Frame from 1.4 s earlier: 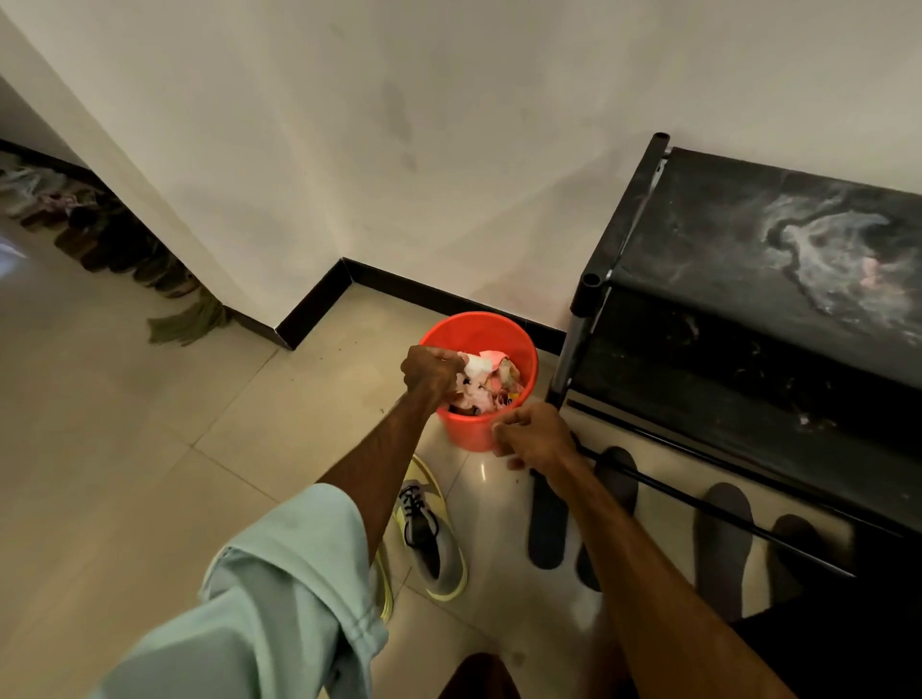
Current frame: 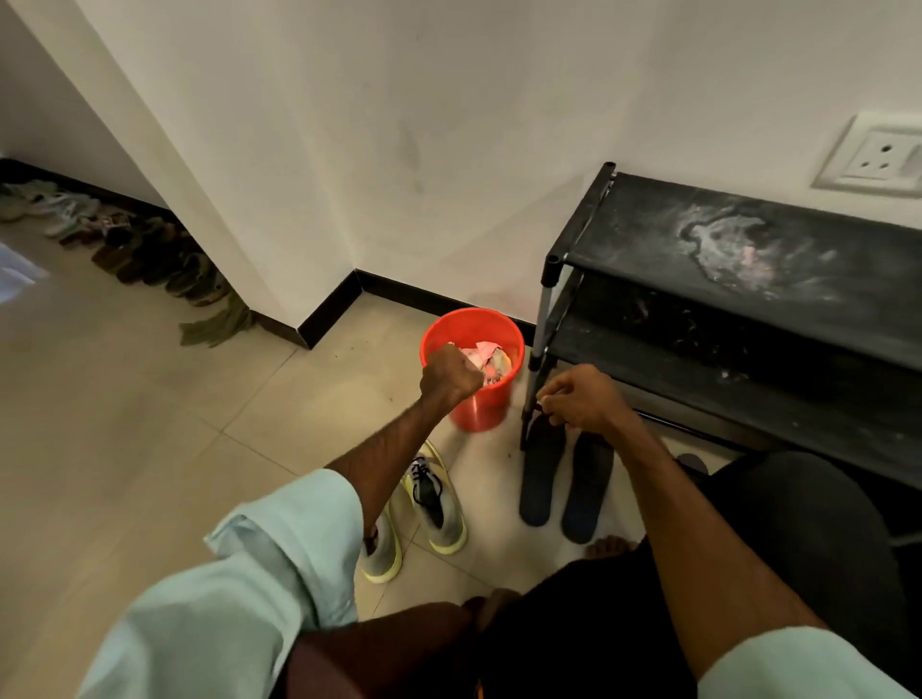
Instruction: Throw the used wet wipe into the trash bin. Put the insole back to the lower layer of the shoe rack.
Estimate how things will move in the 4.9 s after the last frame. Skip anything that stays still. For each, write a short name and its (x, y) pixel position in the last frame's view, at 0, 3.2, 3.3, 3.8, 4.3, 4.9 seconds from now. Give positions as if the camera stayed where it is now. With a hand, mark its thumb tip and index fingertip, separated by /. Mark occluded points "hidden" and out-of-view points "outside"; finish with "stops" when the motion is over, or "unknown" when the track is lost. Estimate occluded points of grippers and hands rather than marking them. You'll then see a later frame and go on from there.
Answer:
dark blue-grey insole: (540, 470) (542, 468) (544, 467) (552, 462) (514, 435) (595, 383)
dark blue-grey insole: (588, 487) hidden hidden (561, 487) (560, 416) (621, 368)
left hand: (482, 378)/(471, 370) (555, 505)/(520, 494) unknown

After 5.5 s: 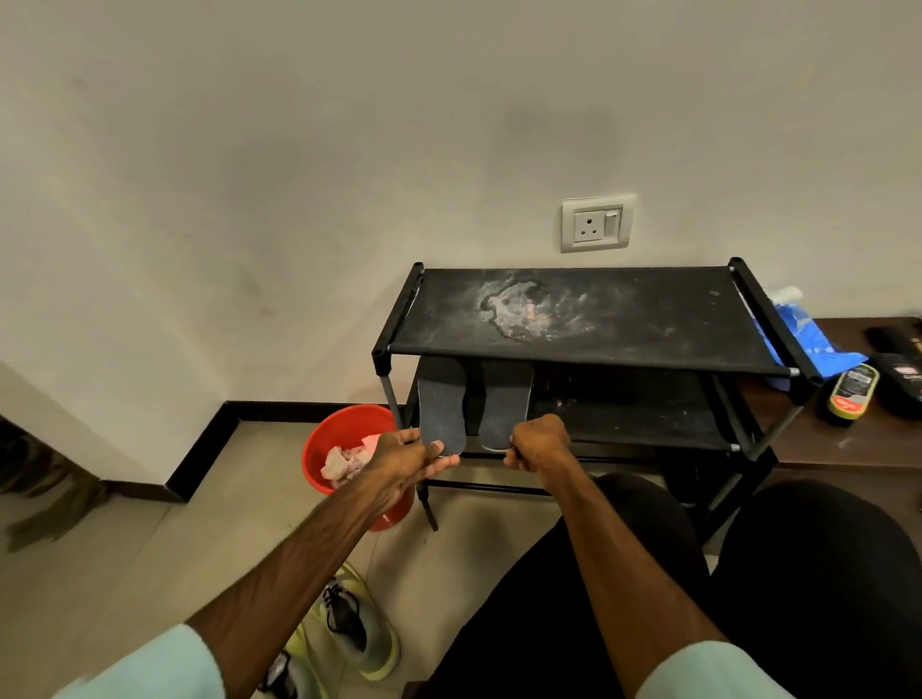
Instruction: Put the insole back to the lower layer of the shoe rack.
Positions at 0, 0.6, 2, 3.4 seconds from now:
dark blue-grey insole: (504, 405) (487, 408) (486, 398) (492, 399)
left hand: (443, 449)/(438, 436) (434, 450)/(427, 448) (429, 423)/(430, 435) (436, 427)/(441, 443)
right hand: (521, 438)/(514, 441) (501, 444)/(506, 445) (496, 429)/(499, 435) (496, 435)/(499, 444)

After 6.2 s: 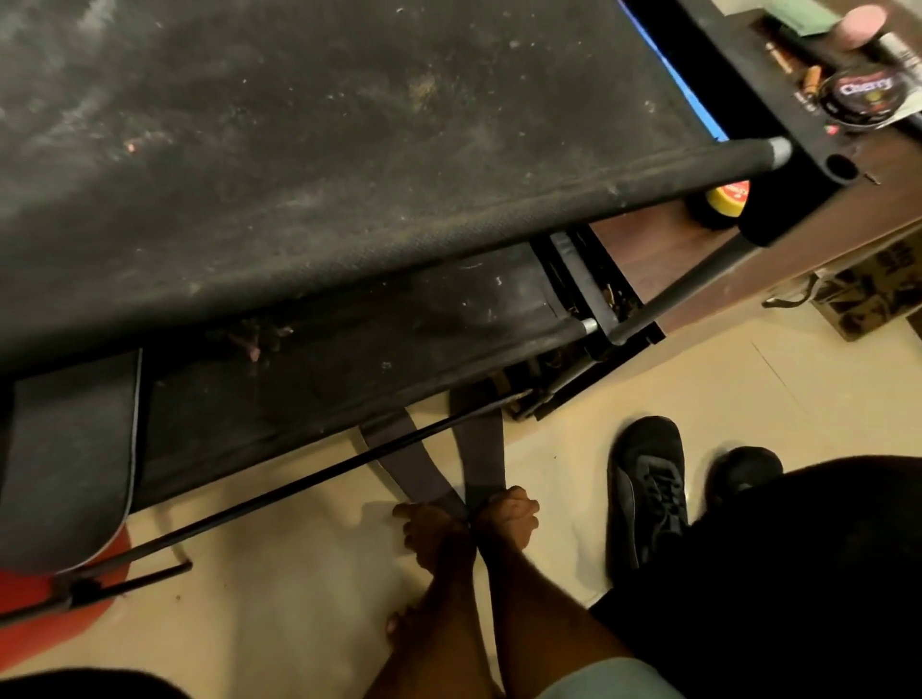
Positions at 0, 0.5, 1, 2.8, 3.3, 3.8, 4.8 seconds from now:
dark brown-grey insole: hidden hidden (490, 695) (339, 365) (331, 355) (324, 346) (336, 350)
dark brown-grey insole: hidden hidden (544, 644) (485, 296) (464, 299) stops

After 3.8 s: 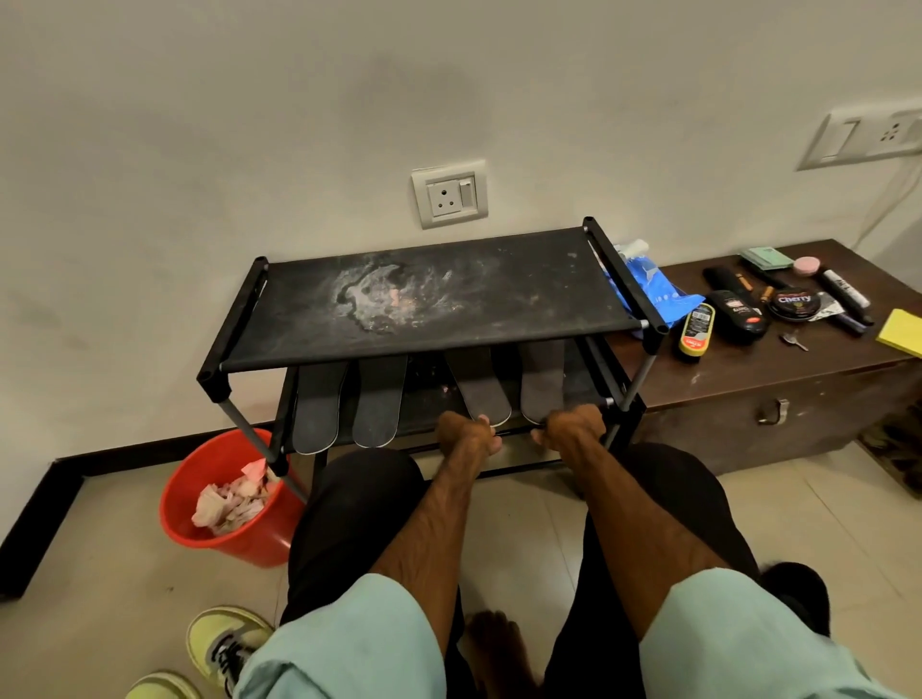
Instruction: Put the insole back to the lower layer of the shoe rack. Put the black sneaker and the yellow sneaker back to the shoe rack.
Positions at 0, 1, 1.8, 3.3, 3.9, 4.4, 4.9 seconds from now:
black sneaker: (691, 553) (691, 553) (697, 569) (711, 532) (655, 298) (509, 250) (478, 284)
black sneaker: (797, 594) (797, 594) (780, 635) (842, 586) (872, 330) (626, 212) (568, 254)
left hand: (487, 422)/(480, 431) (661, 352)/(647, 384) (746, 606)/(727, 572) (824, 575)/(768, 533) outside/(774, 297) (570, 287)/(506, 245) (522, 312)/(471, 286)
right hand: (547, 425)/(548, 414) (654, 364)/(652, 389) (786, 647)/(792, 644) (841, 578)/(888, 575) (879, 349)/outside (622, 257)/(655, 227) (560, 289)/(585, 262)

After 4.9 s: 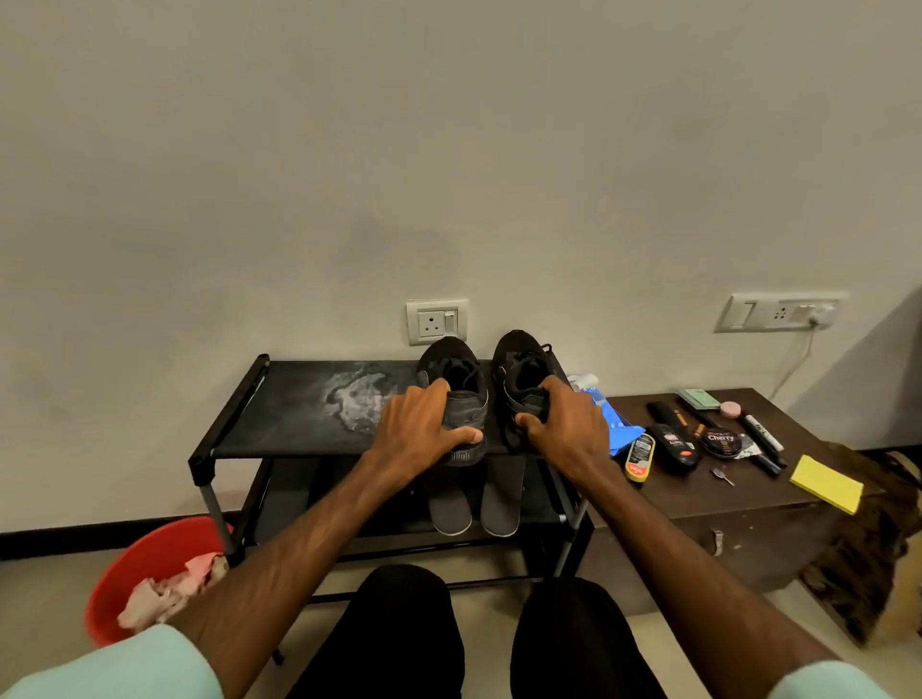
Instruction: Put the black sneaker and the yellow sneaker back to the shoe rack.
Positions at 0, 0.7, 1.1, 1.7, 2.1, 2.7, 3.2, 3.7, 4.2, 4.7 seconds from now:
yellow and grey sneaker: hidden hidden hidden outside outside outside outside outside outside (243, 407)
yellow and grey sneaker: hidden hidden outside outside outside outside outside outside (149, 434) (353, 381)
left hand: (484, 431)/(445, 405) (469, 426)/(440, 383) (319, 448)/(309, 428) outside outside outside outside outside (27, 570)/outside (258, 439)/(231, 413)
right hand: (517, 415)/(538, 395) (517, 421)/(526, 373) (338, 474)/(323, 442) outside outside outside outside outside (172, 509)/(192, 465) (339, 416)/(360, 386)

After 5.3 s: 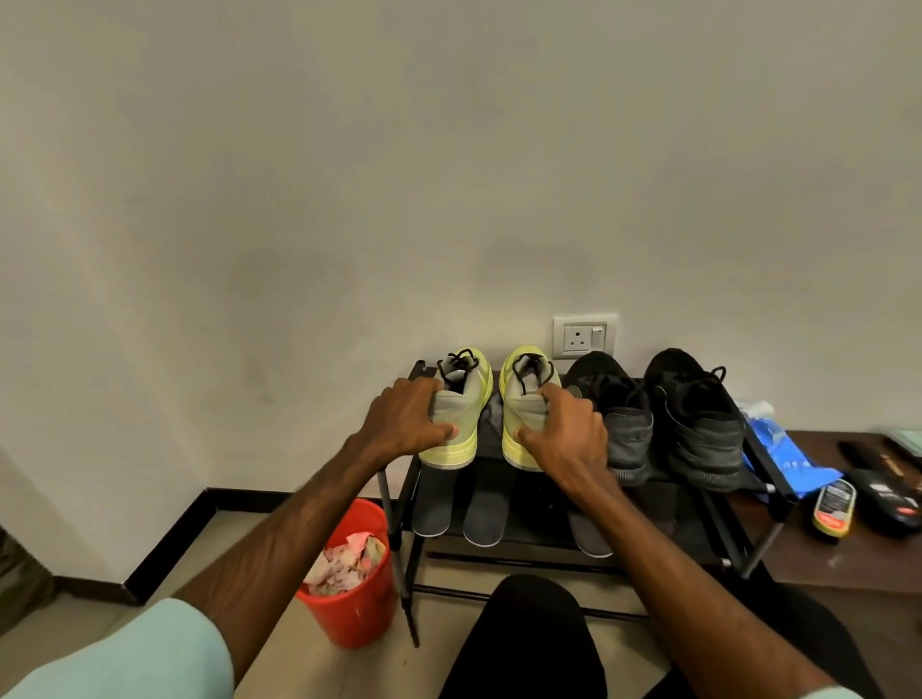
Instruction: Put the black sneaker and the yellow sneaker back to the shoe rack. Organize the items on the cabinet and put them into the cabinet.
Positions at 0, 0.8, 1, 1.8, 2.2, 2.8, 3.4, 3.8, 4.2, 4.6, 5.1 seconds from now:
brown cabinet door with metal handle: hidden (887, 640) (887, 640) (887, 640) (887, 640) (887, 640) (841, 630) (919, 689) outside outside outside
left hand: (458, 433)/(441, 400) (463, 436)/(445, 397) (461, 434)/(444, 397) (585, 421)/(581, 365) (850, 504)/(863, 471) outside outside outside outside outside outside
right hand: (520, 430)/(538, 399) (521, 433)/(543, 390) (520, 436)/(543, 392) (611, 429)/(623, 382) (887, 481)/(877, 477) outside outside outside outside outside outside

